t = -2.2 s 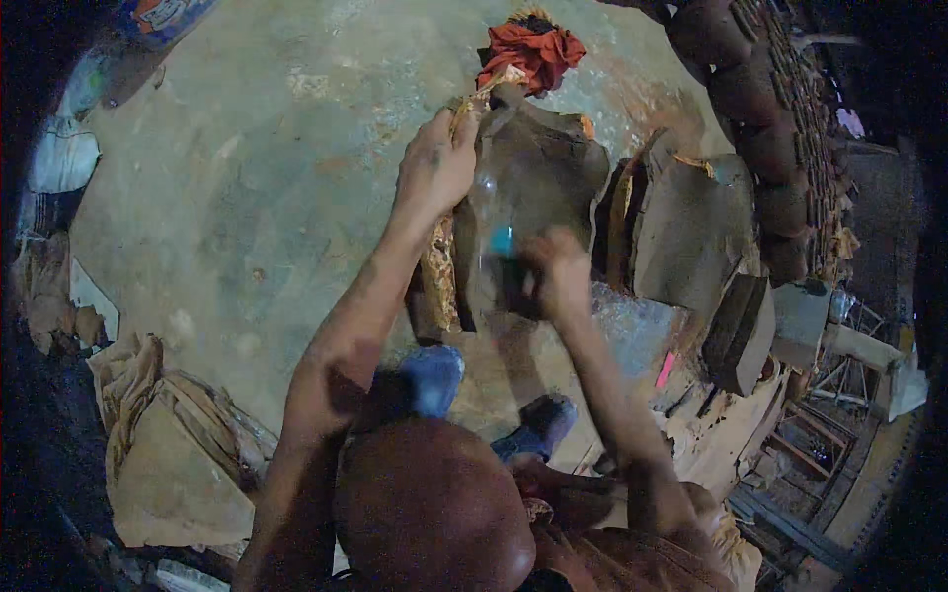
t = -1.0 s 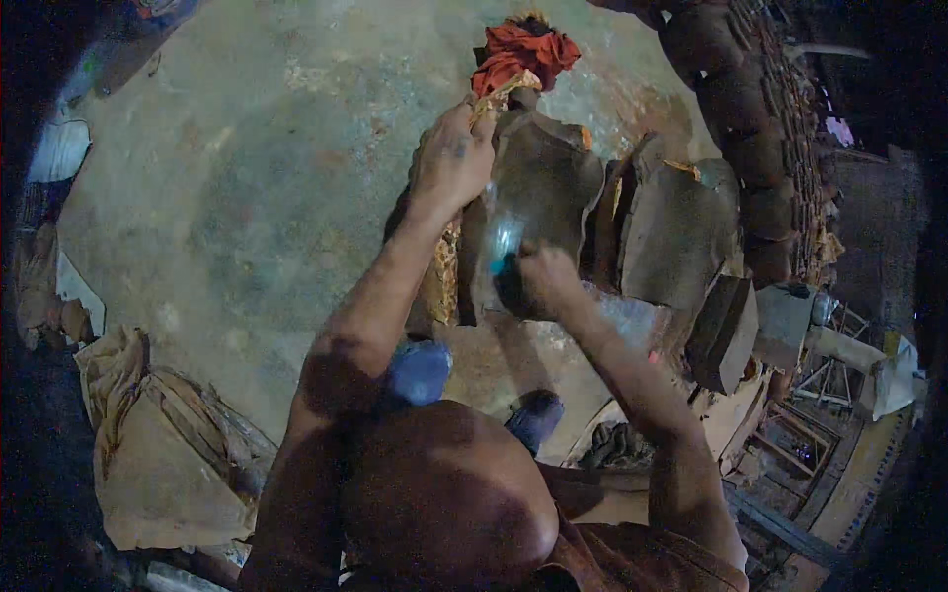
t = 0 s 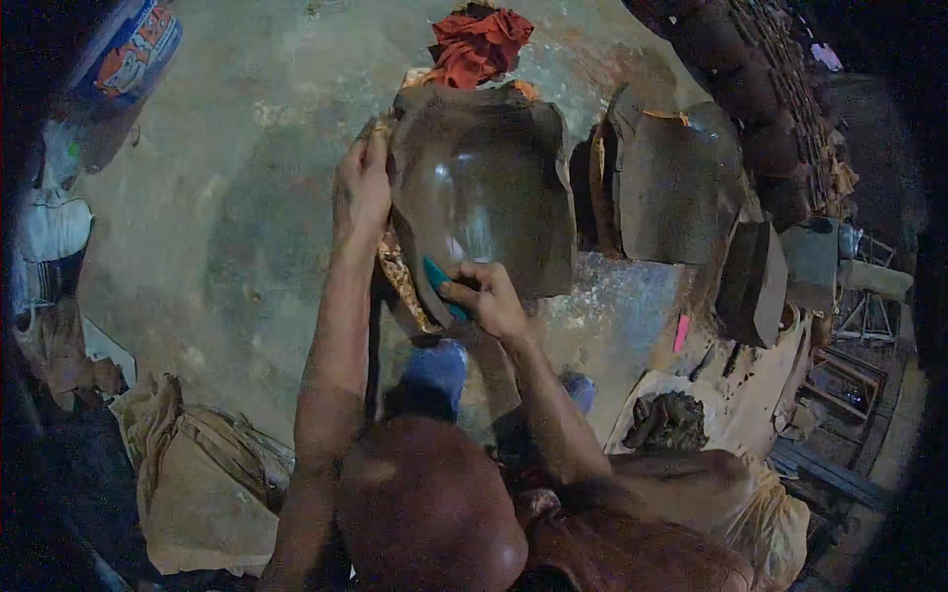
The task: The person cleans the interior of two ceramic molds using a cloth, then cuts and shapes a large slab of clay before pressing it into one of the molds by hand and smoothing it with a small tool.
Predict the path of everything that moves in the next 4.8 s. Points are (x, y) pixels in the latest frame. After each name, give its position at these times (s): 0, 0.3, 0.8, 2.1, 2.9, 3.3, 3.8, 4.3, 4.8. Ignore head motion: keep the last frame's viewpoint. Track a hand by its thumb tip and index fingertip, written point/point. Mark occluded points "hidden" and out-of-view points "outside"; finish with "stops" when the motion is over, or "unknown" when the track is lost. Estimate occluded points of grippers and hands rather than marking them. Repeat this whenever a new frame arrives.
clay-lined pot mold half: (477, 200) (462, 204) (453, 206) (460, 210) (465, 210) (433, 205) (425, 229) (414, 236) (413, 230)
teal plastic scraper: (441, 283) (478, 131) (413, 101) (455, 342) (734, 404) (704, 391) (559, 171) (534, 178) (464, 164)
long clay strip: hidden hidden (397, 225) (315, 243) (740, 372) hidden hidden hidden hidden
long clay strip: hidden hidden hidden hidden hidden hidden hidden (415, 145) (485, 147)
left hand: (362, 139)/(360, 144) (361, 147)/(374, 151) (395, 138)/(370, 111) (246, 191)/(211, 160) (383, 81)/(391, 59) (315, 129)/(321, 123) (266, 262)/(243, 238) (510, 162)/(522, 127) (523, 147)/(524, 122)
right hand: (445, 286)/(446, 283) (485, 147)/(494, 146) (429, 98)/(433, 95) (466, 330)/(467, 317) (742, 414)/(743, 413) (709, 402)/(709, 403) (565, 183)/(565, 181) (546, 183)/(545, 187) (450, 175)/(455, 174)

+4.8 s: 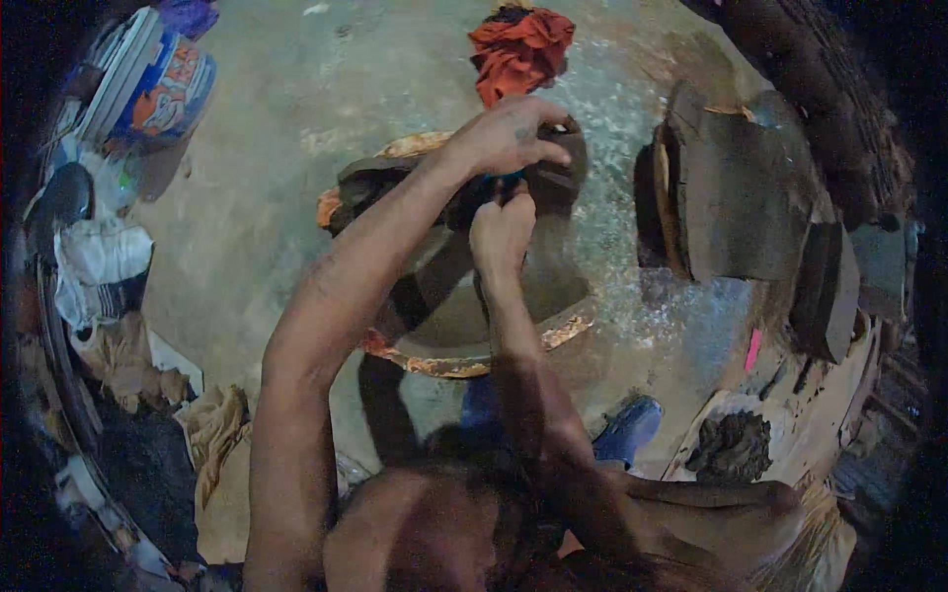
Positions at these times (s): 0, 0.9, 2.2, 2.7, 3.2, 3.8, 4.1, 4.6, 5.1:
clay-lined pot mold half: (459, 255) (459, 261) (451, 229) (454, 220) stops
teal plastic scraper: (507, 179) (419, 128) (741, 256) (527, 188) (372, 303) (549, 321) (620, 327) (702, 334) (694, 330)
long clay strip: (526, 160) (328, 279) hidden hidden hidden hidden hidden hidden hidden
small clay trimming: hidden hidden hidden hidden hidden (444, 332) (437, 343) (479, 387) (726, 373)
left hand: (565, 157)/(565, 128) (182, 240)/(198, 158) (379, 159)/(387, 160) (307, 225)/(315, 219) (427, 315)/(416, 305) (452, 327)/(450, 317) (466, 361)/(469, 343) (472, 421)/(472, 398) (711, 402)/(724, 366)
right hand: (492, 194)/(499, 190) (417, 199)/(404, 165) (730, 264)/(723, 257) (547, 218)/(549, 213) (407, 310)/(391, 296) (437, 319)/(434, 299) (467, 354)/(471, 333) (708, 345)/(711, 332) (722, 392)/(733, 363)

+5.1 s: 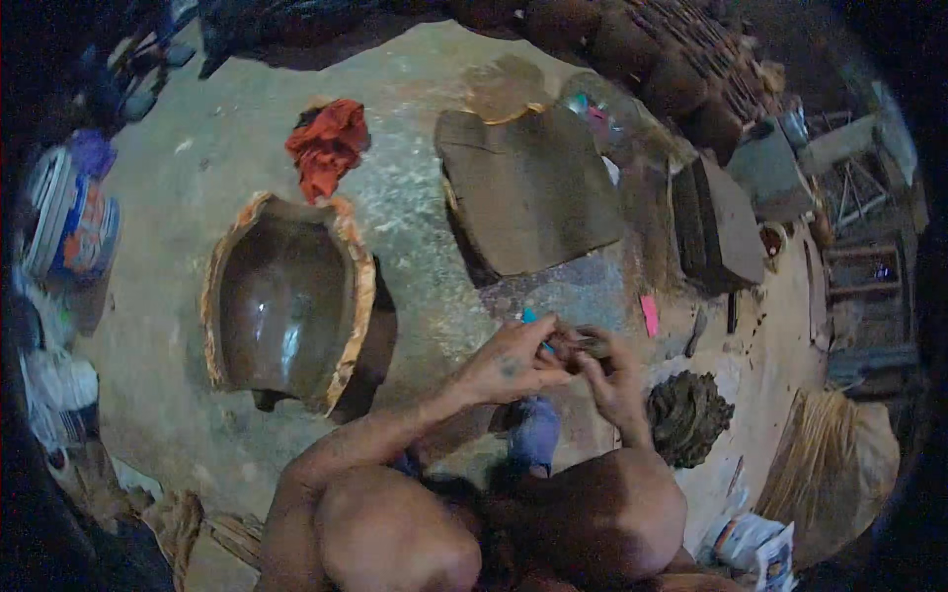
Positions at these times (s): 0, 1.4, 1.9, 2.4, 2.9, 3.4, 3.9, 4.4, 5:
mold half with clay slab: (529, 189) (523, 202) (547, 275) (540, 276) (554, 267) (551, 249) (555, 225) (552, 214) (566, 217)
teal plastic scraper: (533, 321) (640, 314) stops
left hand: (558, 379)/(562, 339) (400, 187)/(417, 191) (450, 294)/(426, 284) (464, 290)/(420, 264) (465, 226)/(443, 180) (461, 242)/(439, 207) (467, 238)/(450, 202) stops
right hand: (578, 366)/(581, 333) (603, 264)/(574, 249) (604, 330)/(622, 305) (612, 314)/(642, 284) (486, 276)/(516, 233) (489, 241)/(517, 205) (514, 212)/(533, 180) (526, 201)/(533, 164) (532, 155)/(536, 134)

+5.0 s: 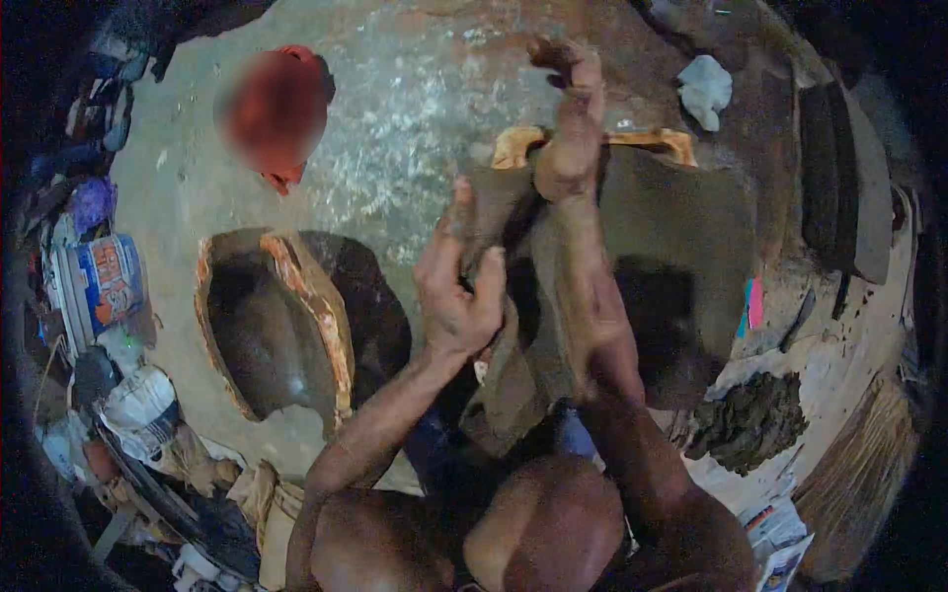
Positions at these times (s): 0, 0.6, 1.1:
left hand: (469, 258)/(437, 195) (456, 255)/(432, 188) (442, 238)/(430, 177)
right hand: (547, 112)/(559, 52) (503, 175)/(542, 103) (451, 243)/(513, 135)

